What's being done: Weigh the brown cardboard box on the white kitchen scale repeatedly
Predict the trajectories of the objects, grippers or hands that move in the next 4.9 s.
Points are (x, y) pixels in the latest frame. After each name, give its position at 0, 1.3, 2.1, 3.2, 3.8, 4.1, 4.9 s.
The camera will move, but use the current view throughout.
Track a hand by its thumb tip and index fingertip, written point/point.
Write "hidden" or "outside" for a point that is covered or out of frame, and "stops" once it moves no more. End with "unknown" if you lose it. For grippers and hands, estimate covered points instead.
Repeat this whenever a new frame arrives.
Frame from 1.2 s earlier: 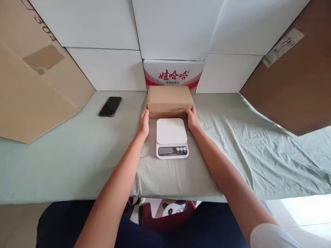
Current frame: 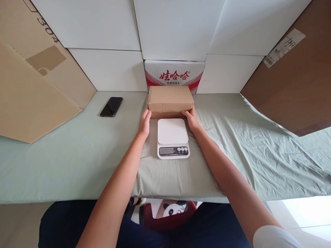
small brown cardboard box: (171, 101) (178, 114) (179, 117) (179, 117) (179, 118) (175, 100) (168, 102)
left hand: (150, 110)/(153, 106) (150, 136)/(150, 121) (103, 114)/(100, 113) (123, 104)/(104, 95) (148, 140)/(153, 128) unknown
right hand: (183, 112)/(186, 102) (194, 131)/(198, 116) (204, 132)/(210, 118) (209, 130)/(211, 116) (203, 132)/(203, 118) (196, 113)/(197, 99) (185, 111)/(186, 101)

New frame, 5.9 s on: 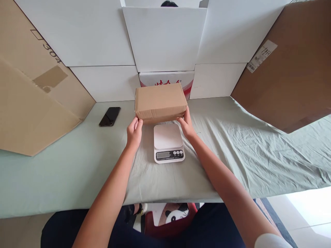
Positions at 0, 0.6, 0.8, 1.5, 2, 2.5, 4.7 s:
small brown cardboard box: (160, 103) (170, 123) (169, 124) (169, 125) (168, 125) (168, 125) (164, 108)
left hand: (142, 119)/(143, 124) (145, 145)/(147, 138) (144, 145)/(146, 137) (144, 145)/(143, 133) (142, 144)/(140, 132) (143, 144)/(143, 133) unknown
right hand: (177, 117)/(180, 102) (187, 139)/(191, 124) (186, 139)/(189, 126) (187, 139)/(190, 127) (190, 138)/(195, 123) (190, 138)/(193, 124) (178, 116)/(182, 109)

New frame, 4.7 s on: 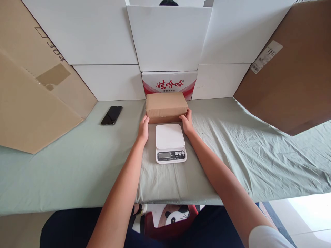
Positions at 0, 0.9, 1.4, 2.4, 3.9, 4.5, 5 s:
small brown cardboard box: (167, 107) (166, 108) (166, 107) (167, 108) (170, 120) (171, 126) (171, 126)
right hand: (181, 116)/(184, 109) (182, 117)/(185, 109) (181, 118)/(184, 109) (181, 118)/(181, 109) (189, 140)/(192, 126) (191, 144)/(193, 130) (191, 143)/(194, 129)

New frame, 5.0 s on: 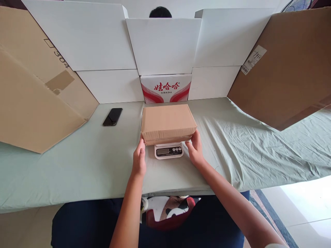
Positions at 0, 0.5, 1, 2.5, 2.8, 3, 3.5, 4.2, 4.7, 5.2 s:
small brown cardboard box: (169, 124) (168, 123) (168, 123) (168, 123) (168, 123) (168, 123) (168, 123) (168, 123) (168, 111) (165, 108)
left hand: (141, 147)/(144, 134) (138, 148)/(138, 132) (136, 147)/(138, 133) (116, 127)/(114, 123) unknown
right hand: (186, 139)/(189, 127) (191, 137)/(197, 124) (194, 136)/(198, 126) (193, 134)/(194, 125) (194, 135)/(194, 125) (194, 135)/(195, 126) (195, 135)/(196, 125) (194, 134)/(194, 124) (187, 123)/(187, 113) (180, 114)/(181, 107)

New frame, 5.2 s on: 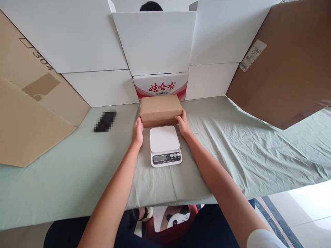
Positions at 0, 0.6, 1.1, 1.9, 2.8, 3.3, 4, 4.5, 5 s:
small brown cardboard box: (161, 110) (161, 111) (161, 110) (163, 121) (164, 127) (165, 127) (164, 127) (164, 128) (161, 111)
left hand: (140, 118)/(142, 114) (138, 118)/(142, 114) (138, 118)/(143, 114) (134, 147)/(137, 132) (133, 151)/(137, 139) (133, 152)/(136, 139) (131, 151)/(136, 139) (132, 151)/(136, 139) (132, 126)/(139, 123)
right hand: (177, 117)/(178, 108) (177, 118)/(177, 109) (176, 118)/(176, 110) (182, 134)/(188, 116) (183, 139)/(188, 123) (184, 139)/(189, 123) (189, 137)/(194, 122) (189, 137)/(192, 122) (182, 121)/(184, 108)

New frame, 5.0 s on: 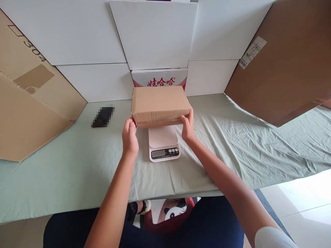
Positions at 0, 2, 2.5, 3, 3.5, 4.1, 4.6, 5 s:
small brown cardboard box: (160, 106) (159, 106) (158, 106) (158, 107) (158, 104) (161, 122) stops
right hand: (181, 116)/(183, 104) (174, 114)/(175, 103) (174, 114)/(174, 106) (173, 114)/(174, 103) (173, 118)/(179, 102) (179, 137)/(186, 119) (181, 137)/(185, 120) (190, 132)/(195, 118)

